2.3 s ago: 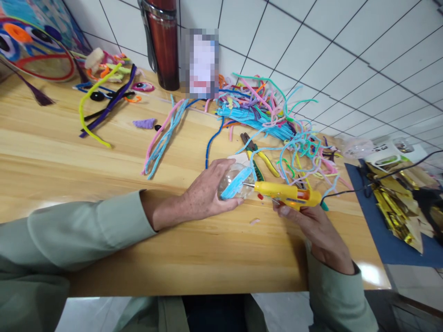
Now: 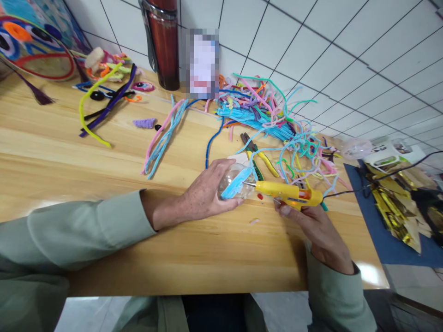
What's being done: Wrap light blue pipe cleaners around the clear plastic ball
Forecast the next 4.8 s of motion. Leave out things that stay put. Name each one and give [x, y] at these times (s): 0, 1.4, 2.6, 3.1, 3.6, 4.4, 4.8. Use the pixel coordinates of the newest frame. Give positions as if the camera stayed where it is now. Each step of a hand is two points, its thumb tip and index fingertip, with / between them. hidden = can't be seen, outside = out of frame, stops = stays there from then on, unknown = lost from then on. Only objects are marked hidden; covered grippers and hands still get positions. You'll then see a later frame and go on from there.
yellow hot glue gun: [291, 194] [290, 194] [291, 193] [343, 187] [397, 218] [347, 226] [348, 225]
left hand: [239, 200]/[239, 163] [238, 200]/[240, 162] [237, 199]/[240, 163] [236, 197]/[238, 163] [233, 195]/[237, 163] stops
right hand: [277, 204]/[275, 206] [276, 202]/[275, 204] [277, 205]/[277, 206] [340, 206]/[315, 196] [374, 226]/[373, 218] [350, 234]/[347, 219] [338, 220]/[331, 215]

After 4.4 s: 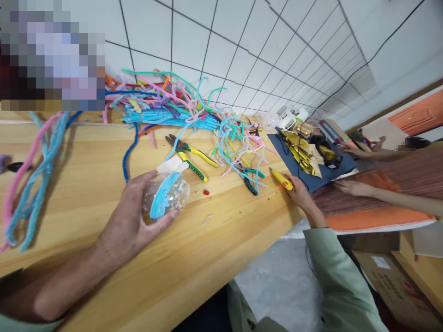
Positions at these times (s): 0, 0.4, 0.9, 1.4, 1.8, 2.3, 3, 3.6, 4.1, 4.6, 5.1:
light blue pipe cleaner: [239, 172] [239, 172] [255, 151] [212, 157] [210, 154] [210, 154] [206, 154] [206, 156] [206, 158] [204, 160] [203, 160]
left hand: [172, 205]/[161, 171] [172, 205]/[160, 172] [178, 208]/[162, 173] [180, 208]/[163, 173] [181, 209]/[163, 174] [181, 210]/[163, 174] [181, 209]/[161, 173] [175, 208]/[162, 173] [168, 200]/[166, 172] stops
right hand: [286, 186]/[281, 176] [272, 182]/[267, 179] [249, 170]/[253, 175] [182, 169]/[190, 173] [176, 178]/[187, 170] [175, 173]/[183, 169] [177, 176]/[185, 171] [175, 181]/[184, 174] [172, 182]/[182, 176] stops

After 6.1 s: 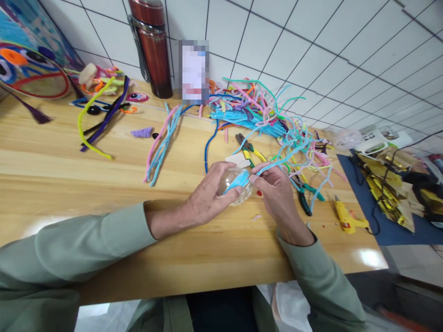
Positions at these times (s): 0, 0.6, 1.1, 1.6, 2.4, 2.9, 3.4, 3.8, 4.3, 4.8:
light blue pipe cleaner: [273, 163] [273, 162] [266, 158] [267, 152] [269, 155] [268, 156] stops
left hand: [239, 189]/[239, 169] [239, 190]/[243, 170] [238, 192]/[241, 172] [239, 196]/[237, 173] [236, 193]/[234, 173] [235, 197]/[236, 176] [236, 198]/[240, 177] [236, 197]/[237, 177] [240, 195]/[236, 172] [237, 192]/[241, 173]
right hand: [248, 177]/[252, 173] [245, 177]/[250, 172] [244, 177]/[244, 168] [243, 179]/[242, 168] [250, 174]/[244, 168] [248, 176]/[244, 169] [243, 179]/[242, 170] [243, 179]/[240, 171] [242, 181]/[241, 170] [243, 178]/[242, 168]

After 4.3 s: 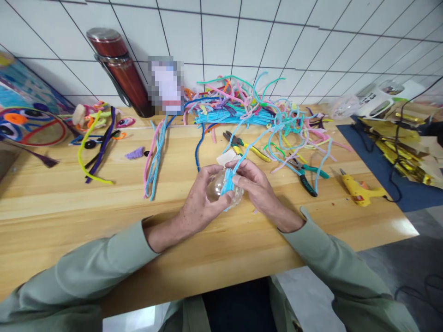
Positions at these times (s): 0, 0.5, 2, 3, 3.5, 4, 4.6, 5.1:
clear plastic ball with light blue band: [226, 187] [227, 185] [226, 186] [221, 176] stops
light blue pipe cleaner: [248, 149] [248, 149] [246, 149] [241, 137] [238, 137] [239, 138] stops
left hand: [232, 191]/[225, 170] [228, 189]/[229, 169] [231, 196]/[230, 171] [227, 189]/[222, 162] [227, 188]/[222, 161] [228, 189]/[224, 163] stops
right hand: [230, 177]/[229, 166] [230, 174]/[230, 165] [229, 183]/[228, 166] [229, 194]/[225, 169] [230, 195]/[226, 171] [229, 196]/[224, 174] [228, 196]/[224, 173] [229, 195]/[230, 163]

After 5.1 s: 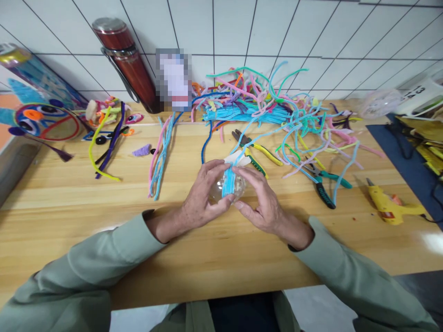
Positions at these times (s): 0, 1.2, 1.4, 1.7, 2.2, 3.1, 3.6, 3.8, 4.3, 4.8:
right hand: [234, 203]/[236, 169] [237, 200]/[239, 169] [237, 200]/[238, 170] [236, 201]/[237, 171] [233, 200]/[230, 176] [233, 202]/[230, 177] [233, 200]/[235, 170] stops

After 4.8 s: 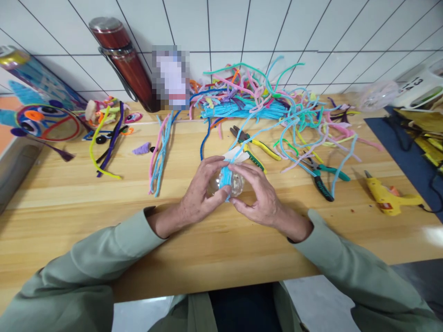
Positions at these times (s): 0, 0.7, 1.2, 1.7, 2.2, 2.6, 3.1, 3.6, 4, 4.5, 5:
light blue pipe cleaner: [247, 141] [252, 144] [255, 147] [253, 145] [239, 144] [248, 144] [247, 143] [262, 153] [257, 150] [254, 147] [249, 145]
left hand: [228, 189]/[231, 166] [231, 194]/[237, 168] [232, 196]/[239, 171] [232, 198]/[233, 169] [234, 199]/[236, 172] [236, 200]/[238, 174] [235, 199]/[237, 173] [234, 198]/[233, 169] [234, 199]/[235, 171] [235, 200]/[238, 173] [233, 198]/[243, 172]
right hand: [231, 196]/[231, 166] [239, 194]/[238, 168] [238, 169]/[235, 169] [243, 165]/[238, 176] [230, 165]/[231, 174] [238, 171]/[233, 181] [233, 170]/[233, 172] [239, 194]/[233, 193] [235, 192]/[229, 192] [237, 178]/[232, 176] [234, 171]/[230, 163]

